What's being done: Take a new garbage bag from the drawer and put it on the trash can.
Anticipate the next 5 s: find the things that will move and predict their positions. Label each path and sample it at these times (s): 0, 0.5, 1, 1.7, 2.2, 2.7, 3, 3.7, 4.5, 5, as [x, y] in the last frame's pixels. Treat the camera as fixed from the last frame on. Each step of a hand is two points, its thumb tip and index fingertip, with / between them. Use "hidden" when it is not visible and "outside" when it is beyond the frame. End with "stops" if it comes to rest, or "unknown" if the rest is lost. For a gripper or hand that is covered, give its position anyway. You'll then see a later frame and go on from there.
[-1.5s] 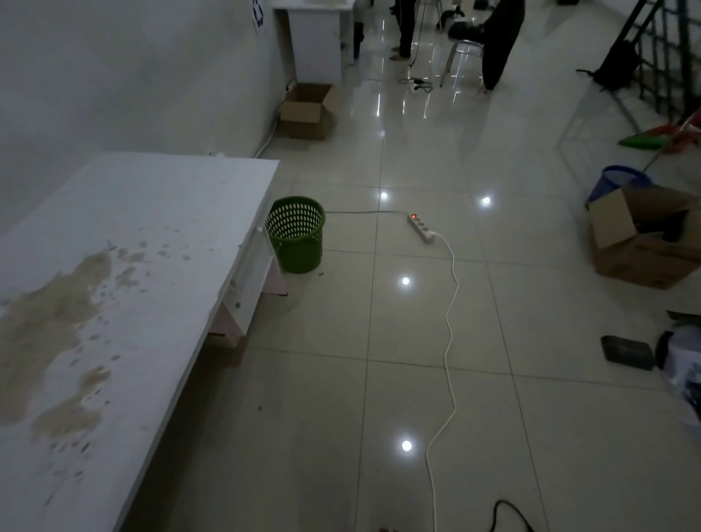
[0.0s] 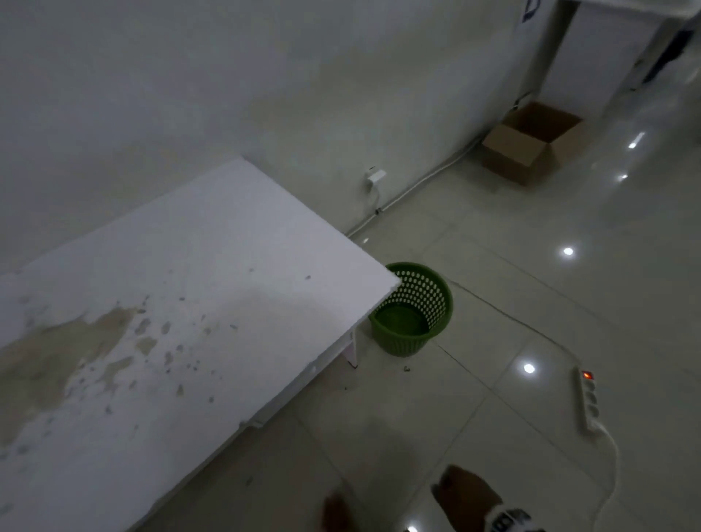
new black garbage bag: hidden hidden hidden [331, 390] [314, 382] [170, 457] [235, 409] [425, 286] [510, 203] [493, 170]
white desk drawer: [305, 378] hidden hidden [345, 402] [360, 393] [344, 389] [334, 386] [308, 380] stops

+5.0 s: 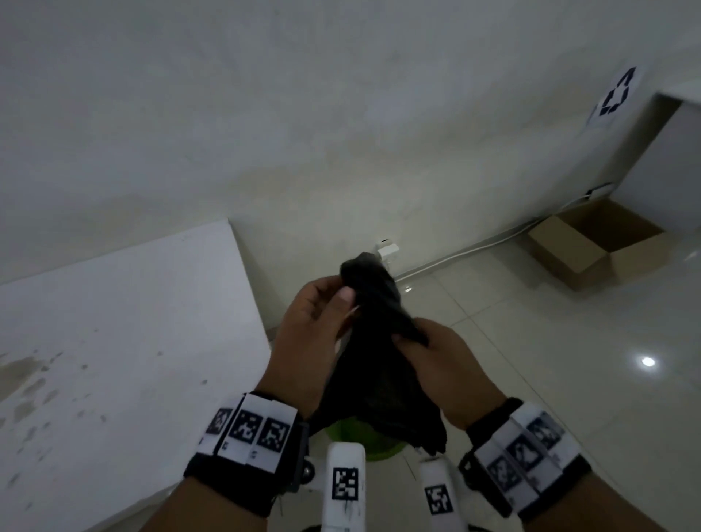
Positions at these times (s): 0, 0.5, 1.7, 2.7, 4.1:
new black garbage bag: [375, 356] [389, 296] [444, 294] [433, 336] [376, 415]
left hand: [352, 293]/[353, 284] [338, 308]/[349, 299] [434, 247]/[379, 250] [392, 289]/[403, 286] [317, 421]/[328, 415]
right hand: [393, 332]/[393, 351] [448, 220]/[398, 240] [436, 259]/[450, 266] [401, 285]/[389, 287] [396, 370]/[388, 370]

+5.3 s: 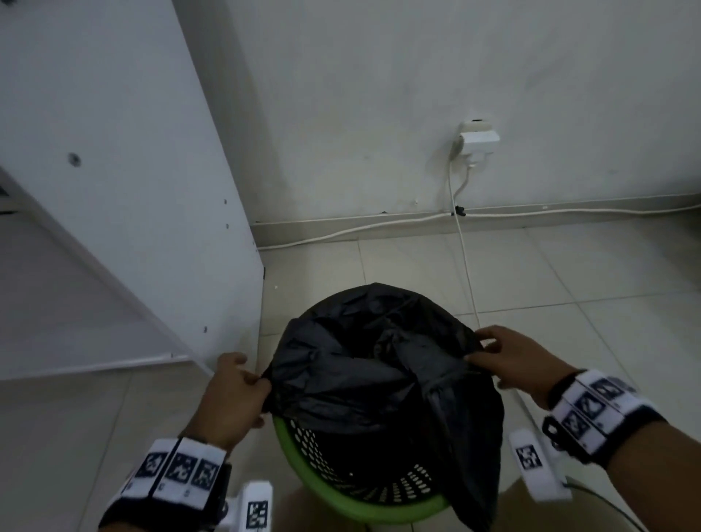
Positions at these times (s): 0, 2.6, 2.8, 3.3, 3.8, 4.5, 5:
new black garbage bag: [389, 373] [370, 361] [370, 372] [374, 395] [377, 364] [377, 341] [378, 337]
green mesh trash can: [378, 417] [378, 417] [378, 417] [377, 390] [386, 369] [384, 351] [383, 355]
left hand: [266, 378]/[255, 361] [276, 313]/[279, 317] [271, 314]/[307, 327] [332, 417]/[310, 378] [342, 408]/[306, 366] [322, 392]/[320, 376] [342, 391]/[337, 381]
right hand: [464, 358]/[471, 349] [458, 295]/[453, 312] [448, 306]/[438, 325] [458, 354]/[442, 385] [432, 387]/[436, 368] [439, 376]/[430, 366] [416, 405]/[418, 420]

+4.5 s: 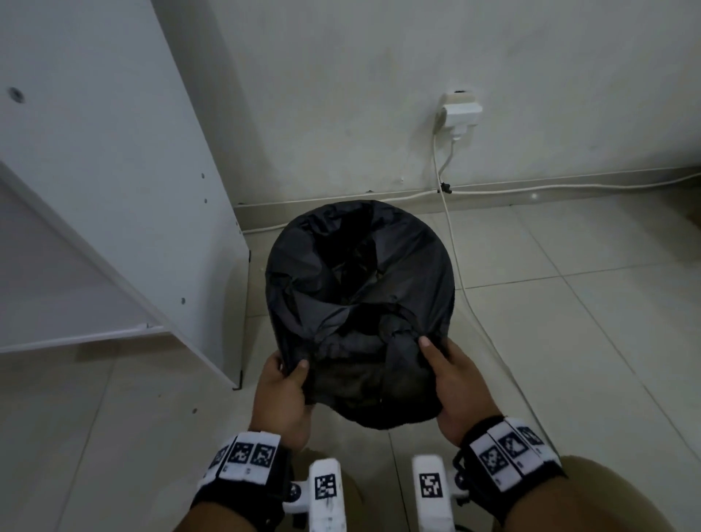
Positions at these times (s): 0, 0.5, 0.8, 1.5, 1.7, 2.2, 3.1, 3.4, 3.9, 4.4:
new black garbage bag: [360, 307] [361, 303] [357, 290] [349, 289] [347, 289] [334, 283] [334, 280] [331, 282] [331, 285] [325, 277]
green mesh trash can: [360, 302] [361, 303] [358, 292] [349, 295] [348, 295] [334, 289] [334, 287] [332, 288] [332, 291] [326, 284]
left hand: [306, 360]/[304, 346] [326, 359]/[321, 349] [328, 367]/[325, 347] [343, 372]/[357, 384] [348, 375]/[359, 379] [345, 377]/[349, 382] [320, 354]/[322, 355] [315, 363]/[324, 355] [311, 363]/[316, 356] [329, 353]/[341, 351]
right hand: [422, 338]/[414, 330] [400, 369]/[402, 383] [391, 362]/[390, 380] [344, 377]/[350, 359] [343, 376]/[350, 354] [349, 390]/[355, 360] [379, 354]/[372, 357] [377, 363]/[365, 361] [372, 363]/[360, 364] [343, 363]/[333, 366]

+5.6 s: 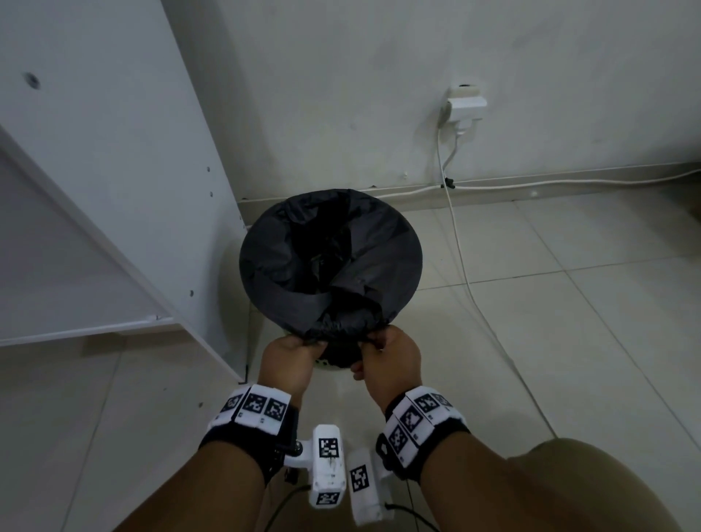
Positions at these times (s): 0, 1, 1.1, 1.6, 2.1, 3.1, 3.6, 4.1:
new black garbage bag: [331, 269] [331, 268] [332, 267] [330, 269] [326, 271] [344, 279] stops
green mesh trash can: [331, 277] [331, 276] [332, 276] [330, 278] [326, 280] [343, 293] stops
left hand: [330, 341]/[329, 347] [337, 341]/[332, 355] [337, 338]/[338, 349] [342, 353]/[342, 348] [337, 346]/[345, 349] [302, 347]/[304, 346] [300, 343]/[297, 339] [300, 343]/[293, 332]
right hand: [370, 341]/[363, 342] [354, 347]/[345, 347] [355, 345]/[350, 349] [350, 348]/[357, 355] [355, 353]/[353, 368] [335, 356]/[355, 348] stops

